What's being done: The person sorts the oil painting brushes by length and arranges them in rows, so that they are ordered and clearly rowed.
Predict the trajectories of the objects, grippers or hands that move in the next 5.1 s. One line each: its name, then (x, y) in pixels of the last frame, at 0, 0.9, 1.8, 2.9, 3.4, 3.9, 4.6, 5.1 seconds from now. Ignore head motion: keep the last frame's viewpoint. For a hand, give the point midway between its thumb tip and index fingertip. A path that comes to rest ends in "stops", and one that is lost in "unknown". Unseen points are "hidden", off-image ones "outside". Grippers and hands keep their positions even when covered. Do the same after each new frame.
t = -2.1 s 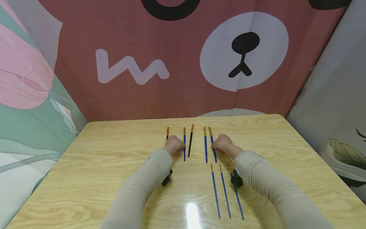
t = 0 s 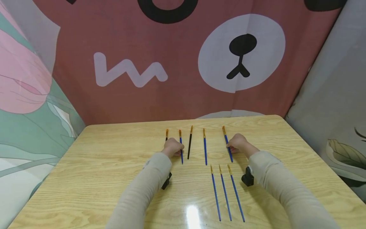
blue wide-tipped paintbrush: (181, 147) (181, 147) (188, 141) (213, 139) (218, 142) (220, 144) stops
left hand: (183, 149) (182, 148) (190, 145) (215, 143) (219, 145) (222, 146) stops

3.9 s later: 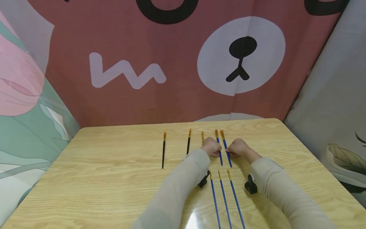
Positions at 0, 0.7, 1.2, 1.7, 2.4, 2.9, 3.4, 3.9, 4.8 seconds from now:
left hand: (221, 150) (222, 150) (222, 151) (222, 151) (214, 145) (207, 146) (205, 146) (205, 147) (206, 150)

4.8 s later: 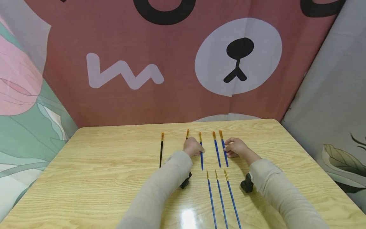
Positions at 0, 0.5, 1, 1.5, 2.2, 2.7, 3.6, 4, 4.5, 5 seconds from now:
blue wide-tipped paintbrush: (201, 151) (200, 151) (205, 149) (209, 150) stops
left hand: (204, 150) (201, 149) (206, 148) (210, 148) (211, 150) (210, 150) (206, 146) (198, 145) (188, 142) (186, 144)

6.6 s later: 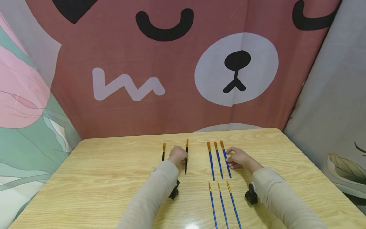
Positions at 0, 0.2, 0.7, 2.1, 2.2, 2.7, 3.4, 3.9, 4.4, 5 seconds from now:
black paintbrush: (186, 156) (189, 155) (198, 156) (203, 159) stops
left hand: (188, 158) (191, 156) (199, 156) (203, 159) (203, 160) (202, 159) (195, 156) (183, 152) (174, 153) (163, 154)

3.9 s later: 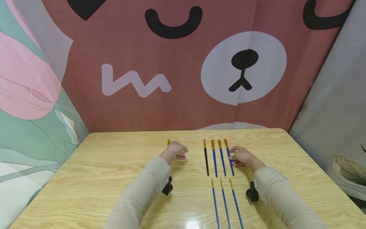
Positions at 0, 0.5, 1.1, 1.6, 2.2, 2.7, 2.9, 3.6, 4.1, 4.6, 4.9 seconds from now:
black paintbrush: (167, 157) (167, 157) (167, 157) (167, 157) (167, 158) (165, 158) (165, 158) (174, 155) (187, 155) (194, 156) (197, 156)
left hand: (187, 149) (179, 150) (168, 150) (167, 154) (169, 157) (168, 157) (167, 158) (175, 154) (188, 154) (195, 157) (197, 156)

